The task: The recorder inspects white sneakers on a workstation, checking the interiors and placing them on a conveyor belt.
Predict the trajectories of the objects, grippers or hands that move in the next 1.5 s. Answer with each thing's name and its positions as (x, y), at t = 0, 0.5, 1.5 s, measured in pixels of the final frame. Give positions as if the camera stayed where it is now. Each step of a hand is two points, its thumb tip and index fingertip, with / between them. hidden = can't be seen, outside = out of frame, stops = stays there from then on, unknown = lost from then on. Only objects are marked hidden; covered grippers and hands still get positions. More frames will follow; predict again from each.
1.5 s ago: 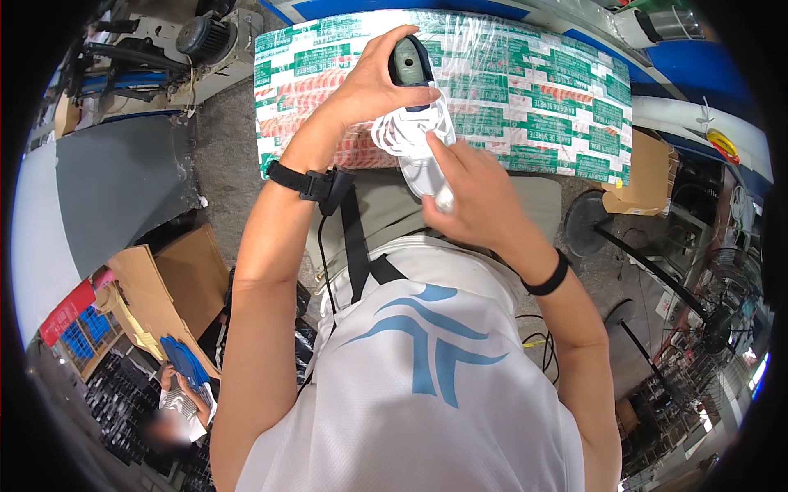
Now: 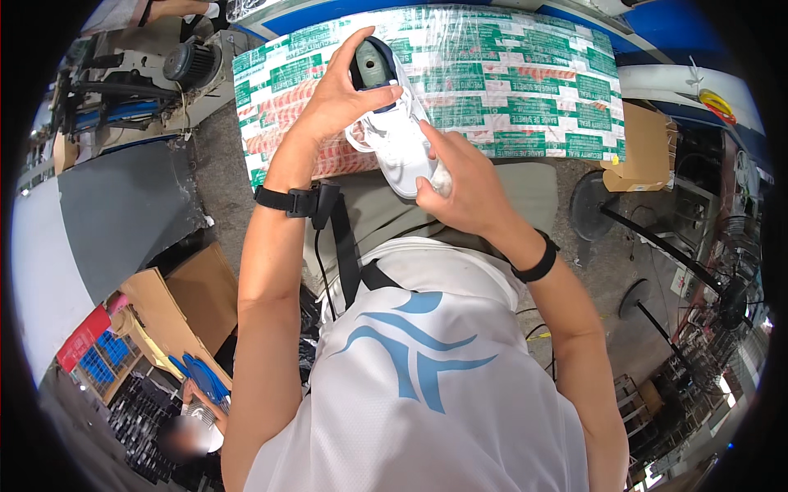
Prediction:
small white cloth: (441, 182) (436, 193) (442, 217)
right hand: (422, 187)/(426, 125) (422, 192)/(427, 130) (426, 209)/(432, 145)

